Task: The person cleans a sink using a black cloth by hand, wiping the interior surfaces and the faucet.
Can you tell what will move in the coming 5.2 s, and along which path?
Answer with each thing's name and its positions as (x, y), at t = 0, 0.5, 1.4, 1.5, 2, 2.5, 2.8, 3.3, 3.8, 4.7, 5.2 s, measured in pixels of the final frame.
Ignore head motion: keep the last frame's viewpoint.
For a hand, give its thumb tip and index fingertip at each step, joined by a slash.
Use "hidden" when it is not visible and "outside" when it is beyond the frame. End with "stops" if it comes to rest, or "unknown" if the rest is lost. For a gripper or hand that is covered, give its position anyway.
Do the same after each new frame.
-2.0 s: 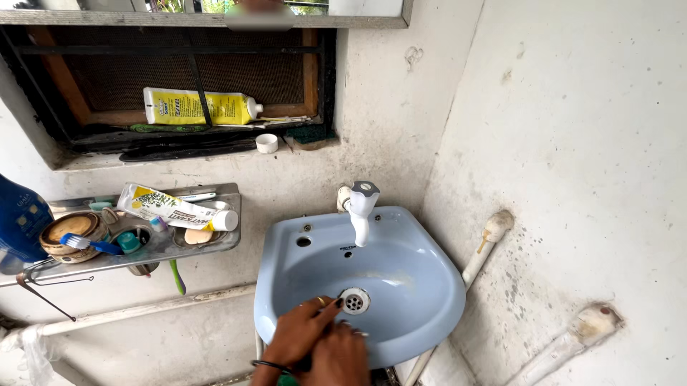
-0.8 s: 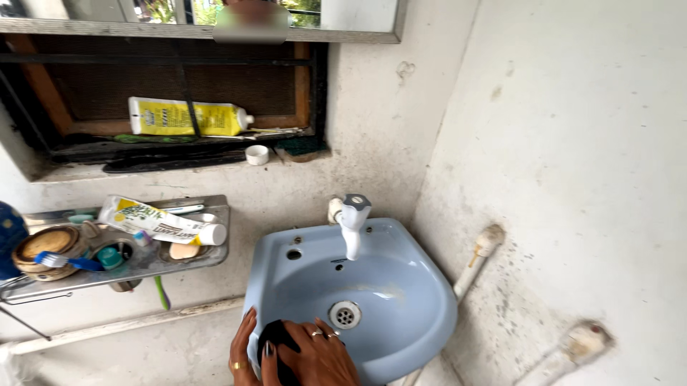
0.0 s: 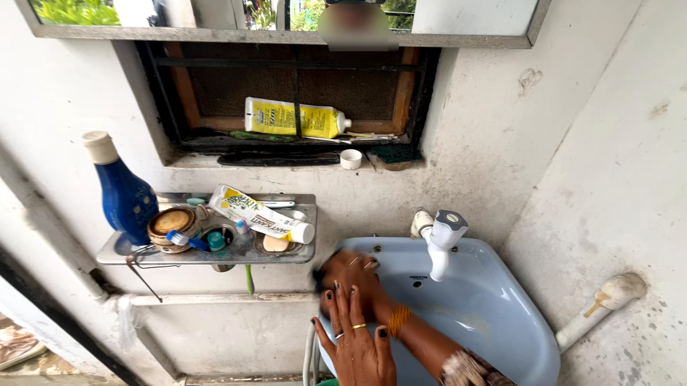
black cloth: (325, 278) (336, 256) outside outside outside outside outside (489, 265) (489, 273) (380, 272) (417, 385)
left hand: (380, 324)/(349, 290) (400, 335)/(355, 301) (385, 338)/(394, 331) (406, 345)/(409, 338) (491, 370)/(477, 378) (449, 321)/(467, 340) (425, 307)/(437, 319) (451, 324)/(435, 275) (428, 293)/(412, 255) (385, 275)/(380, 255) (416, 282)/(408, 260)
right hand: (322, 272)/(330, 254) (329, 270)/(337, 248) outside outside outside/(552, 370) outside/(427, 383) outside (463, 260)/(469, 247) (450, 258)/(461, 242) (359, 299)/(358, 272) outside

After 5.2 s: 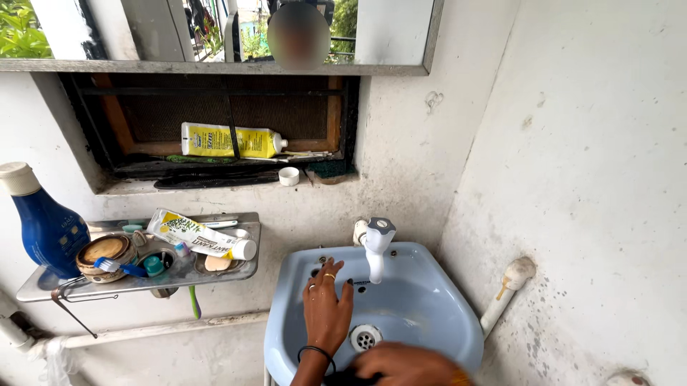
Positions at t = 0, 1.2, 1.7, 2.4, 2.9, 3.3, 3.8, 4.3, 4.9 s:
black cloth: (349, 379) (377, 256) (371, 309) (374, 281) (386, 299) (387, 342) (360, 271) (375, 286) (380, 279)
left hand: (347, 284)/(339, 266) (361, 281)/(361, 254) (346, 276)/(360, 261) (313, 283)/(322, 268) (314, 284)/(330, 276) (333, 279)/(347, 274) (324, 278)/(332, 270) (346, 276)/(349, 267) (348, 277)/(351, 272)
right hand: outside/(362, 381) (396, 235)/(377, 235) (377, 299)/(384, 282) (351, 265)/(363, 256) (360, 281)/(366, 269) (391, 324)/(390, 319) (361, 263)/(378, 263) (365, 281)/(381, 282) (375, 281)/(387, 270)

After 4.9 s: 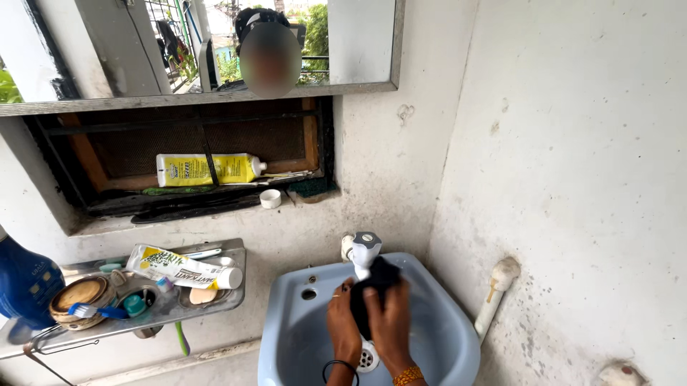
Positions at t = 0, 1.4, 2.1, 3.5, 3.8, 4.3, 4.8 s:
black cloth: (374, 289) (407, 265) (431, 320) (292, 330) outside (371, 343) (388, 372)
left hand: (342, 290)/(345, 285) (360, 326)/(350, 290) (364, 340)/(355, 314) (280, 333)/(280, 314) (323, 330)/(321, 319) (345, 369)/(338, 354) (342, 366)/(336, 359)
right hand: (369, 291)/(379, 279) (393, 263)/(406, 262) (421, 320)/(440, 308) (274, 350)/(283, 345) outside (392, 370)/(374, 349) (397, 381)/(401, 368)

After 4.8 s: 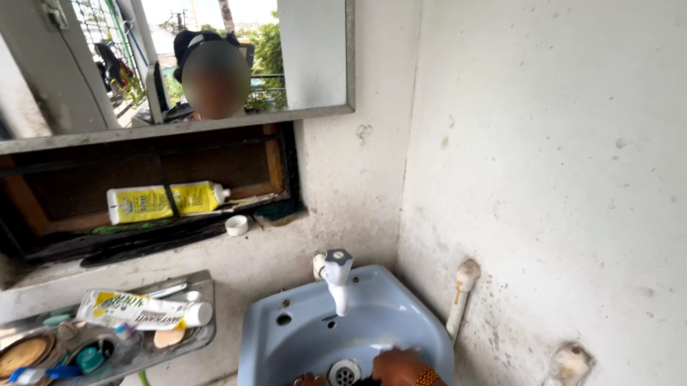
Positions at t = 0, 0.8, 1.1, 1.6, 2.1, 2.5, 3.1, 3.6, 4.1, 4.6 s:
black cloth: (370, 381) outside (392, 347) outside (342, 366) outside (353, 352) outside outside outside
left hand: (325, 382)/(318, 376) (324, 385)/(320, 374) (320, 383)/(318, 374) (324, 356)/(315, 363) (316, 349)/(312, 356) (317, 364)/(310, 369) (312, 374)/(312, 369) (314, 373)/(311, 366) (315, 377)/(310, 372) (320, 365)/(314, 360)
right hand: outside/(382, 374) outside (396, 371)/(392, 361) outside (344, 374)/(334, 353) outside (364, 368)/(356, 365) outside outside outside

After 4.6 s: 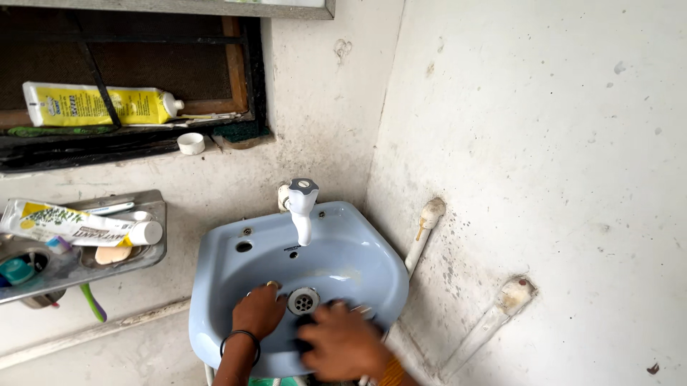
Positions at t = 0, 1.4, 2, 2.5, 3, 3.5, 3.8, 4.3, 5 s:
black cloth: (322, 338) (297, 296) (297, 300) (327, 324) (324, 293) (284, 305) (328, 318) (279, 301) (299, 342)
left hand: (280, 298)/(275, 293) (298, 297)/(290, 267) (290, 318)/(297, 303) (315, 341)/(333, 328) (327, 308)/(333, 299) (273, 321)/(275, 318) (333, 327)/(340, 324) (283, 313)/(280, 310) (295, 342)/(285, 345)
right hand: (310, 363)/(305, 341) (334, 269)/(323, 266) (331, 266)/(329, 259) (336, 261)/(337, 248) (341, 258)/(344, 245) (346, 257)/(350, 244) (339, 263)/(342, 249) (334, 272)/(336, 258) (338, 275)/(336, 266)

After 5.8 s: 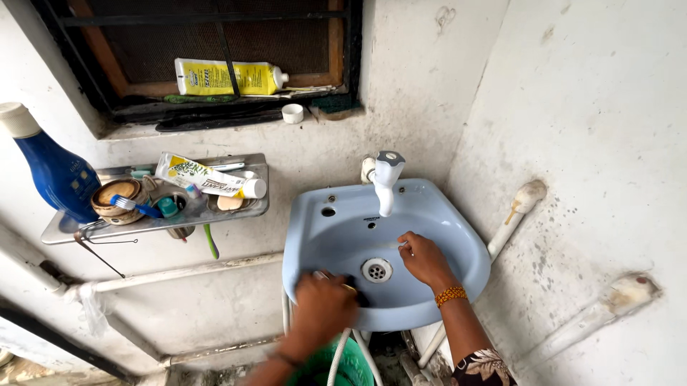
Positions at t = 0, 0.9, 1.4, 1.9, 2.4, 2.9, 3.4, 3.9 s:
black cloth: (335, 289) (355, 299) (326, 290) (313, 226) (302, 254) (311, 274) (360, 300) (383, 305)
left hand: (351, 305)/(345, 304) (379, 322)/(379, 304) (356, 309)/(354, 294) (324, 219)/(328, 202) (317, 257)/(325, 237) (336, 288)/(339, 273) (386, 308)/(378, 313) (420, 302)/(410, 307)
right hand: (402, 250)/(401, 243) (400, 252)/(399, 247) (401, 257)/(399, 252) (399, 257)/(397, 254) (396, 257)/(395, 254) (400, 261)/(400, 260) stops

